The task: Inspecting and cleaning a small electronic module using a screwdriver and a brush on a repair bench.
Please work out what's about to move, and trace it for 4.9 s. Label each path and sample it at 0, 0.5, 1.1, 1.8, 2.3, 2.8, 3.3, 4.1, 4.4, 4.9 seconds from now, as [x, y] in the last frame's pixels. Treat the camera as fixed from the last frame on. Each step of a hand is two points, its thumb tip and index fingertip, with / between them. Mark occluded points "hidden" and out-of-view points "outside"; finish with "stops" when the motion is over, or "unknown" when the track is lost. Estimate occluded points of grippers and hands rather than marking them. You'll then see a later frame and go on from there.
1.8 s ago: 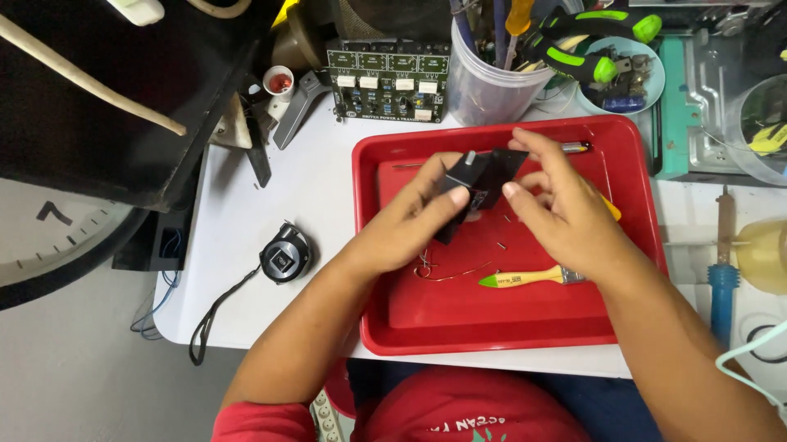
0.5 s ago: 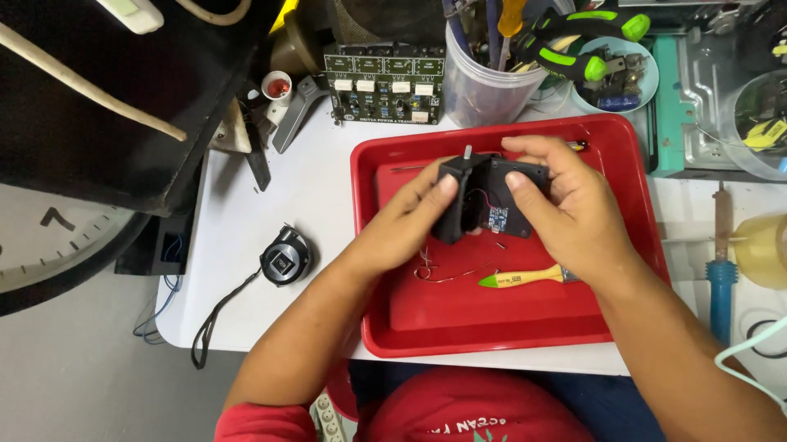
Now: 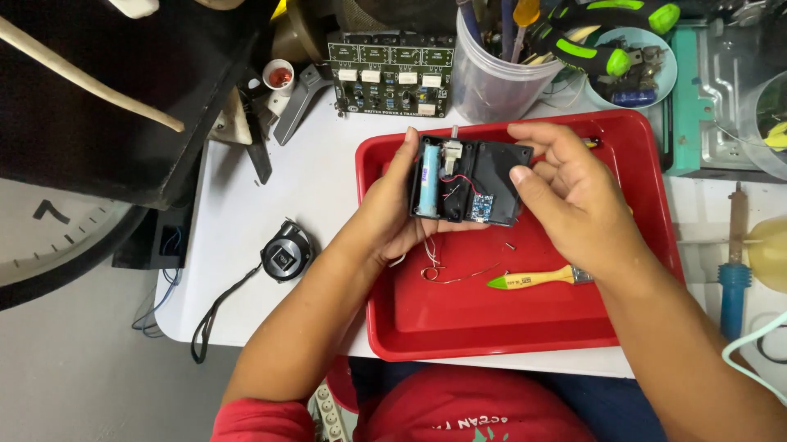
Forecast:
black electronic module with lid and blue battery: [471, 182] [465, 177] [465, 177] [459, 171] [453, 165] [455, 164] [457, 166] [467, 175] stops
red and black screwdriver: [567, 217] [567, 217] [567, 217] [567, 217] [559, 211] [584, 184] [556, 151] [558, 184] [537, 202] [523, 206]
left hand: [411, 125]/[474, 154] [405, 123]/[473, 149] [406, 125]/[469, 153] [398, 127]/[465, 142] [390, 125]/[461, 138] [391, 124]/[462, 135] [396, 125]/[464, 140] [416, 131]/[476, 149] stops
right hand: [520, 175]/[509, 133] [528, 169]/[518, 128] [536, 162]/[522, 132] [585, 153]/[571, 144] [563, 224]/[576, 214] [596, 203]/[582, 165] [544, 197]/[555, 151] [559, 188]/[568, 171] [526, 207]/[539, 189] [510, 212]/[524, 193]

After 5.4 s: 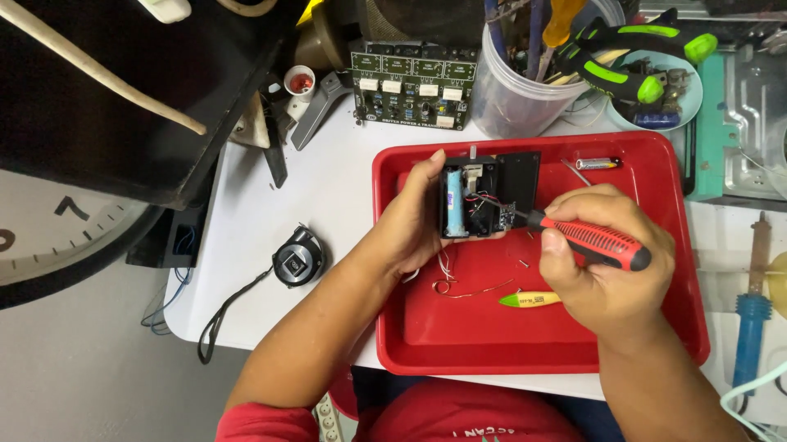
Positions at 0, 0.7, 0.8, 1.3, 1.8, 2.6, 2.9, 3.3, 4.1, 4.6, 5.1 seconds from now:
black electronic module with lid and blue battery: [489, 195] [487, 195] [485, 195] [485, 195] [485, 192] [487, 195] [486, 194] [482, 185] [483, 187] [480, 181] [481, 181]
red and black screwdriver: [556, 227] [571, 218] [518, 224] [506, 224] [555, 205] [525, 211] [572, 206] [610, 217] [561, 231] [574, 231] [564, 232]
left hand: [443, 150]/[499, 168] [447, 152]/[499, 165] [449, 153]/[495, 171] [450, 154]/[493, 176] [439, 147]/[496, 164] [441, 147]/[502, 168] [437, 145]/[503, 165] [430, 145]/[484, 156] [435, 145]/[493, 160] [443, 157]/[491, 153] [444, 158]/[491, 153]
right hand: [550, 228]/[561, 214] [544, 206]/[536, 194] [512, 229]/[500, 192] [505, 222]/[492, 200] [533, 199]/[523, 180] [507, 210]/[506, 195] [539, 191]/[530, 180] [618, 197]/[597, 201] [542, 214]/[540, 208] [566, 210]/[562, 211] [554, 217]/[552, 212]

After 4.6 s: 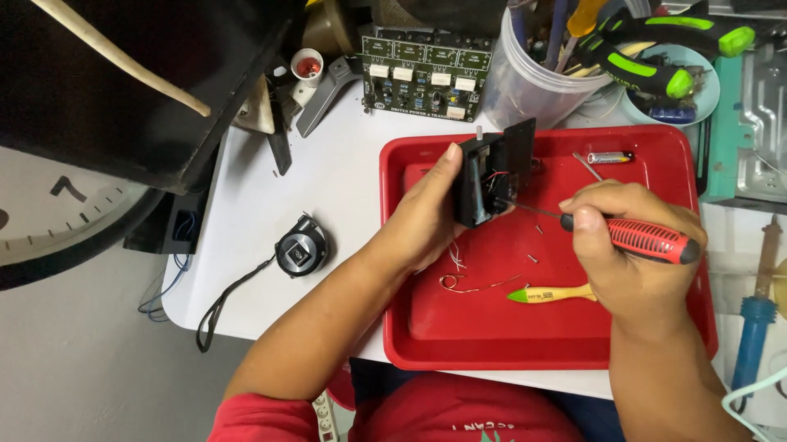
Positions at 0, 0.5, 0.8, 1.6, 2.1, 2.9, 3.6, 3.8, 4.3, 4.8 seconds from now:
black electronic module with lid and blue battery: [493, 174] [494, 174] [496, 174] [499, 181] [501, 182] [503, 185] [503, 186] [503, 186] [505, 189] [506, 194]
red and black screwdriver: [593, 228] [583, 229] [592, 227] [630, 223] [614, 215] [580, 222] [592, 225] [589, 225] [588, 229] [603, 233]
left hand: [457, 148]/[505, 146] [458, 149]/[506, 146] [455, 145]/[510, 144] [448, 138]/[511, 149] [450, 139]/[512, 151] [454, 138]/[517, 154] [455, 140]/[518, 157] [456, 140]/[519, 158] [457, 141]/[520, 159] [454, 141]/[521, 165]
right hand: [585, 207]/[579, 207] [572, 213]/[569, 208] [586, 209]/[579, 204] [635, 201]/[615, 198] [607, 201]/[601, 188] [559, 213]/[561, 196] [587, 209]/[580, 201] [579, 211]/[575, 200] [576, 214]/[571, 207] [606, 216]/[592, 212]

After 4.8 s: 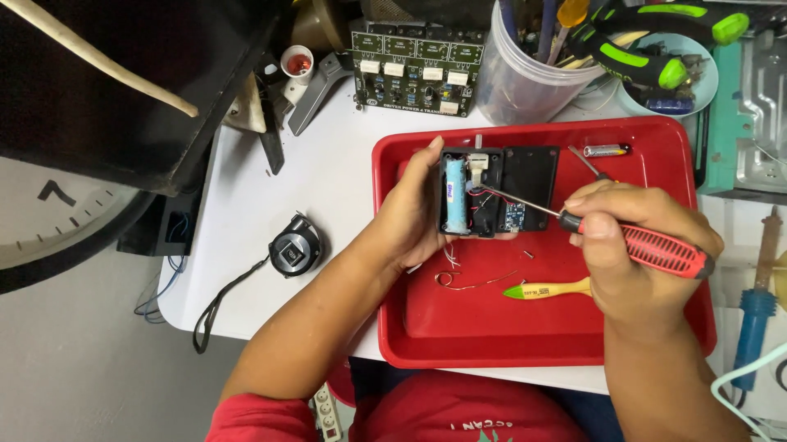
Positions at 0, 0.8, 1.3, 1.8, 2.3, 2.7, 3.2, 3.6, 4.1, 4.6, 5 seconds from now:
black electronic module with lid and blue battery: [497, 190] [496, 193] [492, 189] [465, 161] [475, 171] [483, 181] [484, 185] [465, 165] [470, 171] [479, 179] [481, 182]
red and black screwdriver: [593, 230] [574, 239] [602, 226] [576, 228] [552, 233] [550, 233] [550, 233] [550, 233] [550, 233] [550, 233] [626, 224]
yellow-handled screwdriver: [603, 178] [603, 178] [603, 178] [603, 178] [603, 178] [613, 196] [657, 227] [618, 204] [581, 206] [584, 199] [582, 174]
left hand: [443, 137]/[512, 161] [448, 150]/[497, 162] [442, 137]/[497, 157] [407, 120]/[473, 126] [420, 128]/[488, 138] [433, 138]/[490, 149] [435, 143]/[485, 154] [407, 130]/[464, 134] [414, 136]/[471, 135] [427, 132]/[487, 144] [430, 134]/[485, 151]
right hand: [596, 212]/[583, 207] [564, 229]/[568, 215] [606, 213]/[618, 201] [582, 252]/[581, 219] [558, 252]/[573, 233] [624, 218]/[634, 210] [667, 245]/[689, 225] [632, 236]/[641, 207] [603, 239]/[599, 231] [568, 253]/[582, 231] [654, 252]/[649, 215]

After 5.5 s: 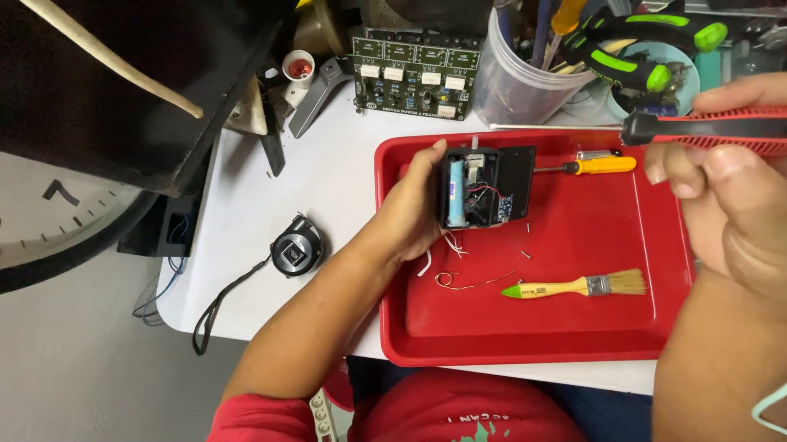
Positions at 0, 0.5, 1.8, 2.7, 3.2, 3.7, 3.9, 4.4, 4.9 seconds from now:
red and black screwdriver: [658, 129] [602, 144] [560, 129] [561, 135] [556, 140] [553, 148] [560, 145] [558, 140] [562, 148]
left hand: [444, 142]/[485, 158] [446, 145]/[486, 158] [454, 141]/[505, 166] stops
right hand: [712, 144]/[701, 108] [634, 147]/[665, 116] [570, 113]/[596, 78] [596, 130]/[618, 54] [601, 135]/[607, 97] [588, 142]/[611, 137] [584, 143]/[618, 126] [568, 139]/[587, 118] [594, 161]/[578, 131]

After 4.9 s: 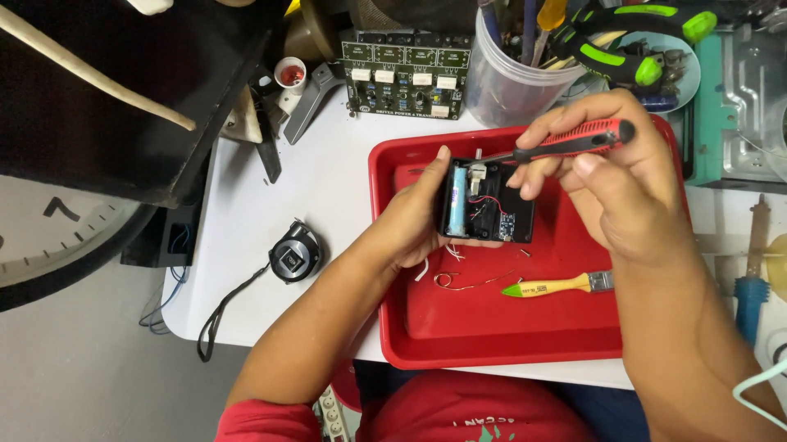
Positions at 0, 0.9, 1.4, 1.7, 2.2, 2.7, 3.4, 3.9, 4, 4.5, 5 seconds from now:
red and black screwdriver: [546, 150] [545, 141] [550, 155] [596, 155] [588, 161] [589, 169] [562, 157] [545, 144] [544, 143] [555, 157] [548, 137]
left hand: [446, 147]/[502, 170] [447, 147]/[502, 172] [451, 149]/[504, 171] [435, 150]/[479, 168] [438, 153]/[484, 166] [442, 162]/[491, 162] [441, 146]/[499, 172] [439, 143]/[500, 168] [437, 144]/[498, 166] [448, 149]/[504, 173] [443, 145]/[501, 165]
right hand: [578, 163]/[563, 132] [570, 146]/[558, 118] [561, 139]/[553, 136] [634, 140]/[627, 135] [626, 147]/[617, 141] [627, 156]/[620, 146] [579, 149]/[578, 141] [556, 153]/[550, 134] [553, 153]/[546, 132] [552, 151]/[552, 138] [564, 138]/[561, 122]

